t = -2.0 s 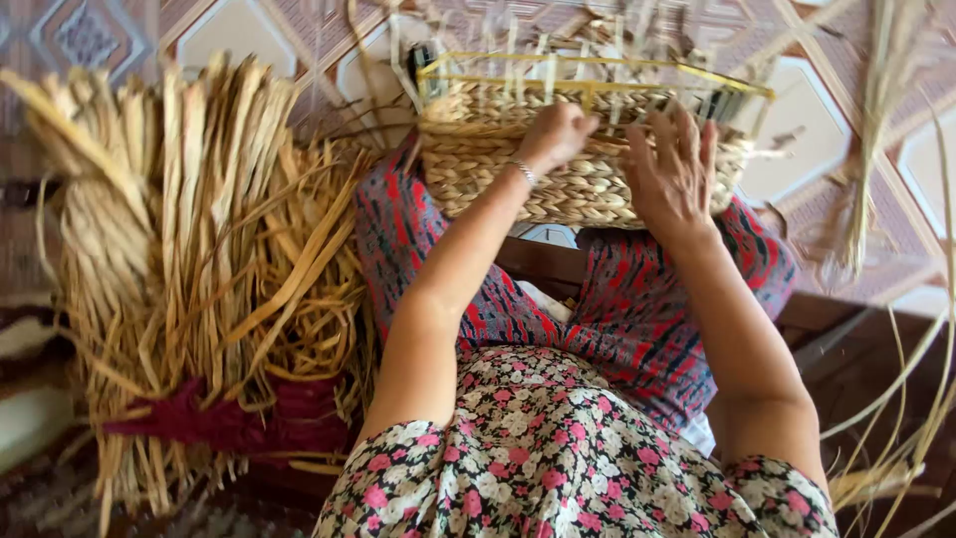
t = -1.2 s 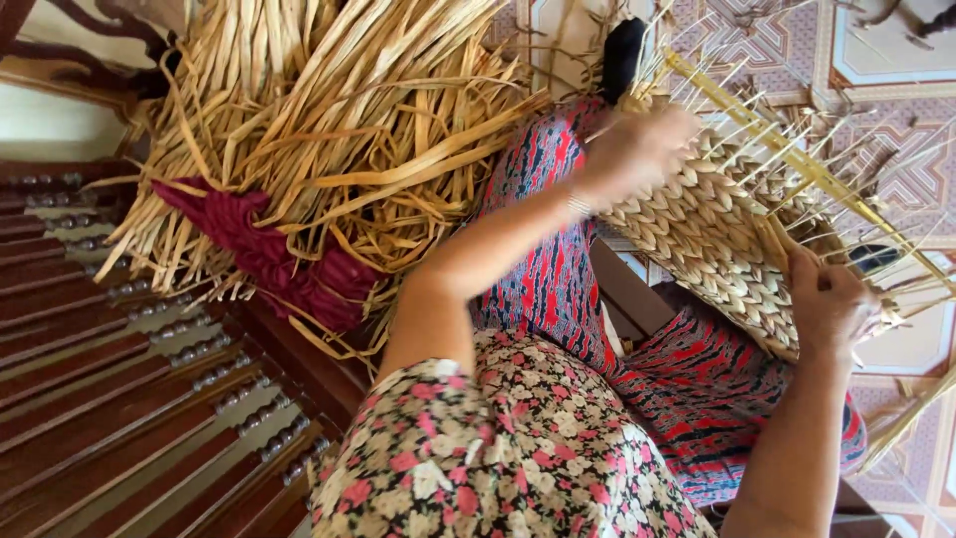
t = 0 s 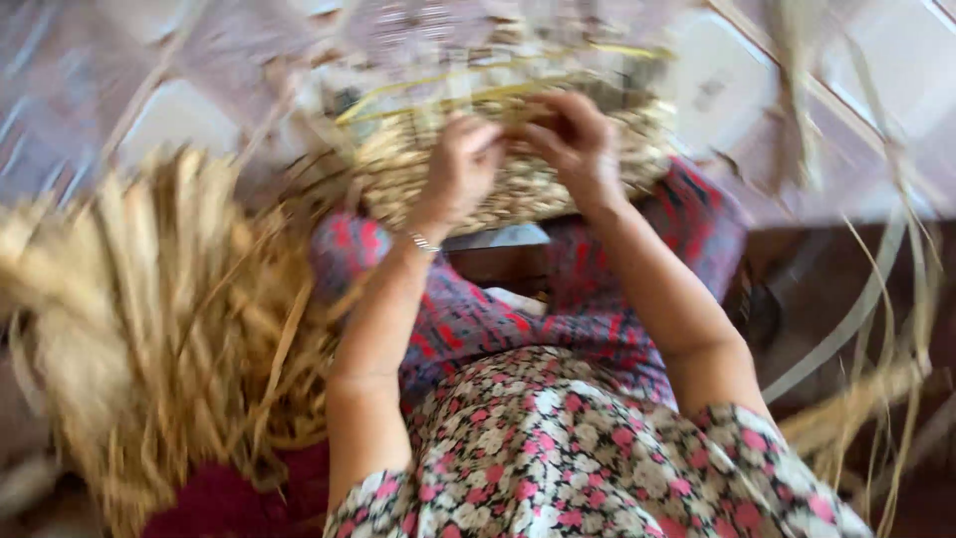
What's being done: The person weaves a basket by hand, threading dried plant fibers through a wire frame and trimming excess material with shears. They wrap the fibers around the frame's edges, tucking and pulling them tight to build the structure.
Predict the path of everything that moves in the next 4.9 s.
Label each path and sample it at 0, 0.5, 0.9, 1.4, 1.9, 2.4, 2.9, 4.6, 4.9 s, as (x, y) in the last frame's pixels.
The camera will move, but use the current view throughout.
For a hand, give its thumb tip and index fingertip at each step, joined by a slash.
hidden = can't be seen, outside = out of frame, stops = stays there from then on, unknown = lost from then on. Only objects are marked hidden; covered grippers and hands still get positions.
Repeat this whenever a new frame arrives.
black-handled shears: hidden (777, 276) (778, 284) (634, 192) (558, 166) (552, 167) (775, 220) (768, 299) (768, 299)
flat golden fiber strand: (373, 272) (519, 203) (529, 210) (536, 217) (529, 227) (523, 232) (512, 258) hidden (717, 93)
left hand: (503, 141)/(504, 129) (508, 115)/(506, 108) (511, 123)/(514, 118) (523, 126)/(529, 125) (521, 134)/(529, 129) (515, 133)/(521, 134) (520, 128)/(513, 131) (505, 149)/(513, 142) (507, 152)/(511, 143)
right hand: (524, 125)/(530, 102) (757, 282)/(783, 281) (754, 310)/(798, 298) (613, 218)/(638, 172) (545, 213)/(581, 152) (543, 208)/(568, 181) (754, 213)/(785, 205) unknown

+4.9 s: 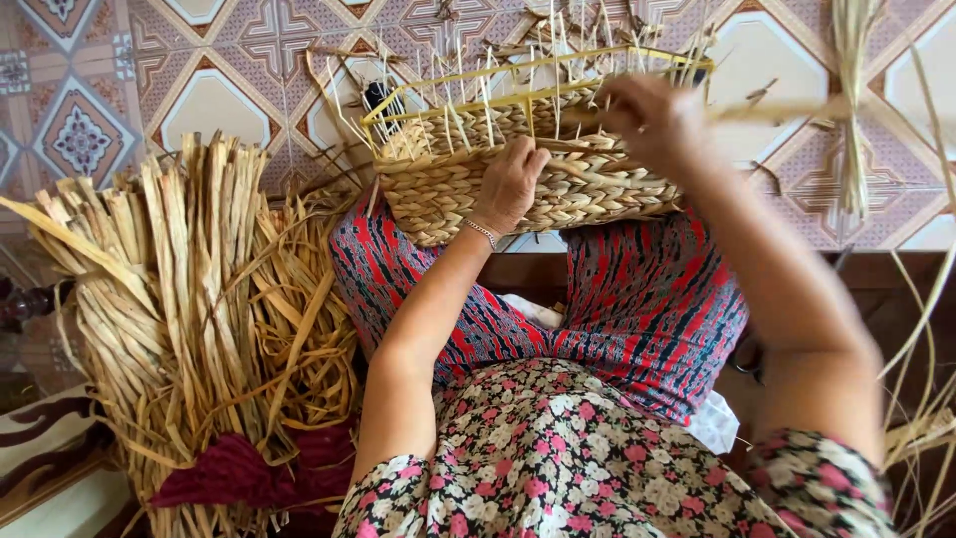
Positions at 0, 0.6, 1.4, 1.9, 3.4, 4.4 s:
flat golden fiber strand: (762, 112) (694, 167) (616, 173) (641, 206) (651, 187) (626, 136)
left hand: (539, 160)/(544, 151) (532, 157)/(542, 149) (569, 169)/(563, 151) (553, 154)/(566, 125) (564, 135)/(548, 92) (603, 176)/(577, 166)
right hand: (606, 104)/(604, 100) (548, 150)/(569, 138) (616, 107)/(627, 110) (629, 129)/(641, 139) (597, 178)/(625, 164) (614, 122)/(620, 139)

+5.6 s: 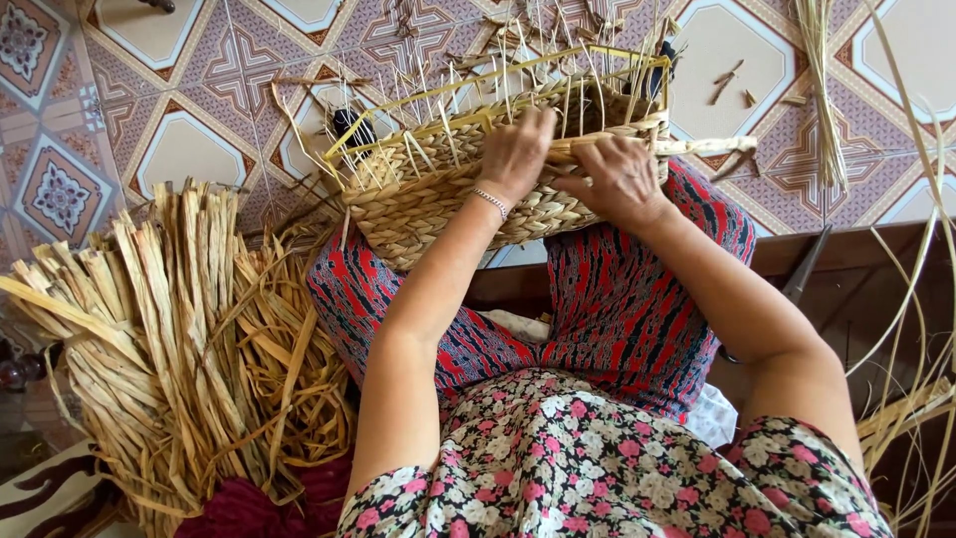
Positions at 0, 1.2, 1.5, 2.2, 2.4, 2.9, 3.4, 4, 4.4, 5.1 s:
flat golden fiber strand: (657, 148) (640, 171) (662, 166) (644, 169) (658, 174) (671, 104) (678, 112) (670, 145) (671, 148) (651, 172)
left hand: (542, 125)/(544, 109) (564, 156)/(558, 142) (553, 147)/(550, 141) (551, 125)/(550, 112) (551, 131)/(558, 124) (578, 169)/(573, 155) (555, 145)/(558, 149) (569, 123)/(566, 86) (573, 140)/(591, 123) (588, 141)/(589, 127)
right hand: (559, 178)/(580, 155) (575, 141)/(591, 139) (562, 146)/(594, 142) (616, 158)/(636, 134) (606, 174)/(621, 163) (611, 105)/(615, 116) (580, 137)/(611, 116) (608, 155)/(618, 142) (615, 128)/(632, 128) (607, 129)/(636, 121)

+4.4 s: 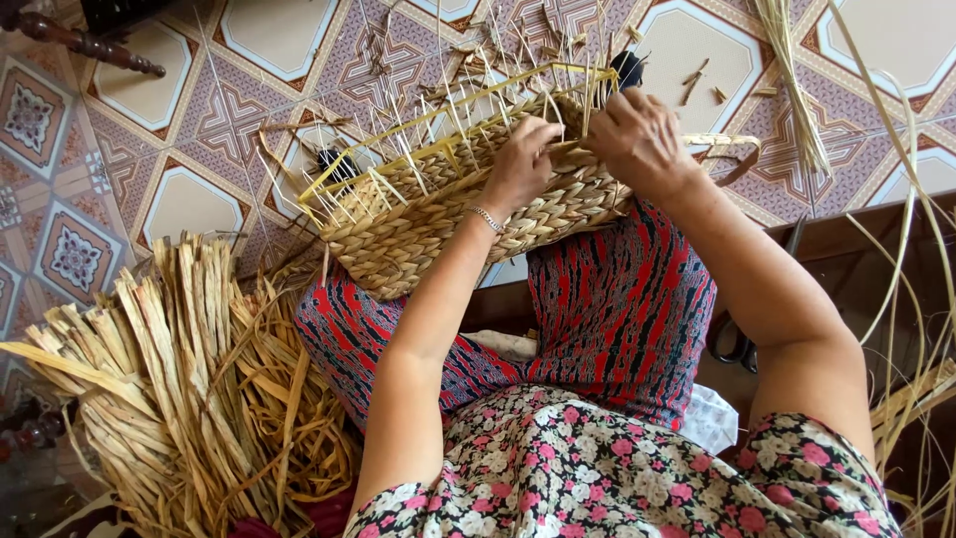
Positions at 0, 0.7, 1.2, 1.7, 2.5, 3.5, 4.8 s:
woven basket on wire frame: (471, 182) (470, 187) (468, 186) (487, 182) (492, 160) (496, 138) (460, 162)
flat golden fiber strand: (642, 149) (626, 174) (608, 165) (612, 159) (604, 166) (608, 134) (614, 162)
long brownish fiber strand: hidden hidden hidden hidden hidden (227, 354) (408, 297)
left hand: (547, 150)/(563, 132) (561, 150)/(560, 136) (558, 128)/(545, 114) (359, 227)/(320, 219) (349, 153)/(322, 134) (226, 323)/(216, 319) (264, 270)/(275, 281)
right hand: (585, 135)/(601, 134) (578, 136)/(607, 126) (583, 140)/(615, 140) (610, 127)/(634, 129) (612, 132)/(628, 138) (624, 112)/(635, 112) (470, 184)/(457, 189)

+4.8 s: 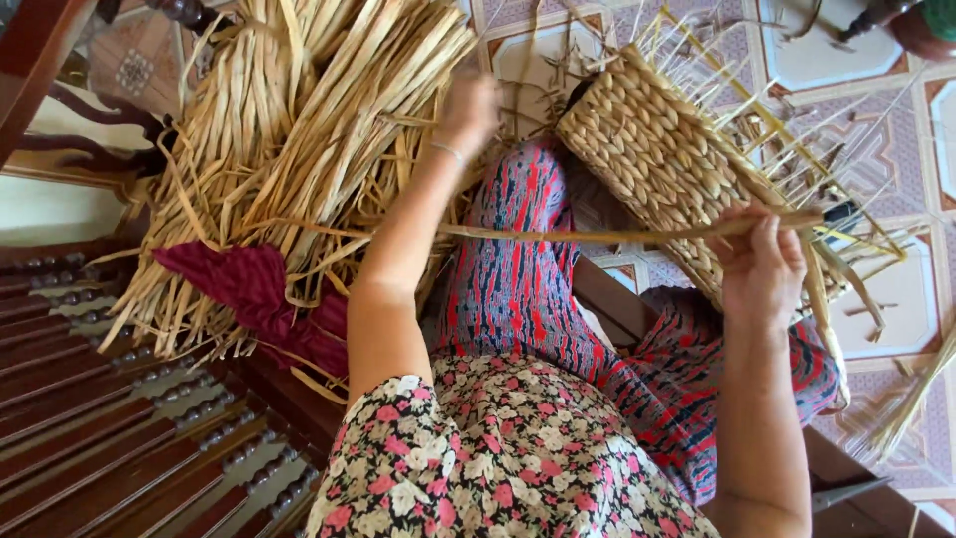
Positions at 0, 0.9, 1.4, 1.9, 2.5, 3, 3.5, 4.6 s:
woven basket on wire frame: (702, 179) (702, 179) (702, 179) (702, 179) (726, 165) (720, 166) stops
flat golden fiber strand: (822, 306) (822, 306) (822, 306) (822, 306) (823, 292) (837, 319) (831, 308) hidden
long brownish fiber strand: (597, 236) (640, 216) (746, 240) (858, 305) outside outside outside outside
left hand: (502, 91)/(497, 107) (625, 171)/(619, 170) (702, 227)/(701, 224) (804, 201)/(810, 196) (852, 220)/(848, 219) (845, 215)/(857, 219) (860, 206)/(869, 210) (874, 238)/(885, 249)
right hand: (771, 217)/(755, 209) (707, 204)/(735, 174) (851, 239)/(824, 230) unknown

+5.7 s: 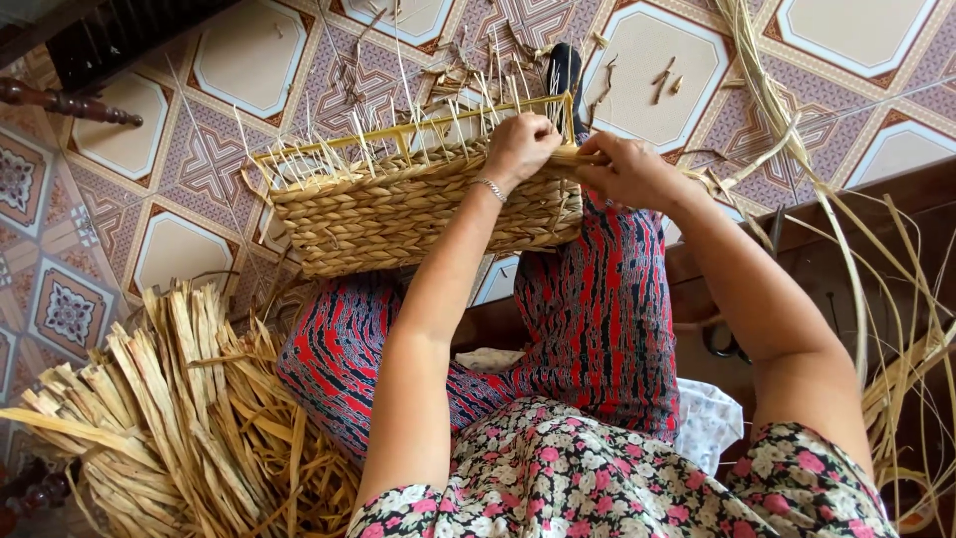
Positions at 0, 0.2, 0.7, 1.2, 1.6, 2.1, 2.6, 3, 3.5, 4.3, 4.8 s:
long brownish fiber strand: (702, 179) (707, 158) (659, 164) (704, 166) (713, 169) (759, 134) (726, 158) (719, 157) (717, 140) (716, 117) (722, 164)
long thin pale strip: (844, 239) (844, 239) (844, 239) (844, 239) (844, 239) (844, 239) (885, 276) (901, 290) (901, 290) outside (933, 404)
left hand: (555, 137)/(546, 150) (546, 144)/(558, 142) (575, 162)/(550, 162) (552, 145)/(550, 149) (553, 126)/(550, 127) (544, 123)/(536, 100) (545, 123)/(538, 98) (558, 143)/(569, 134) (555, 120)/(546, 121) (543, 113)/(532, 108) (532, 129)/(525, 118)
right hand: (577, 174)/(583, 162) (580, 159)/(579, 149) (569, 113)/(570, 110) (563, 138)/(597, 128) (598, 148)/(615, 141) (887, 136)/(894, 117) unknown

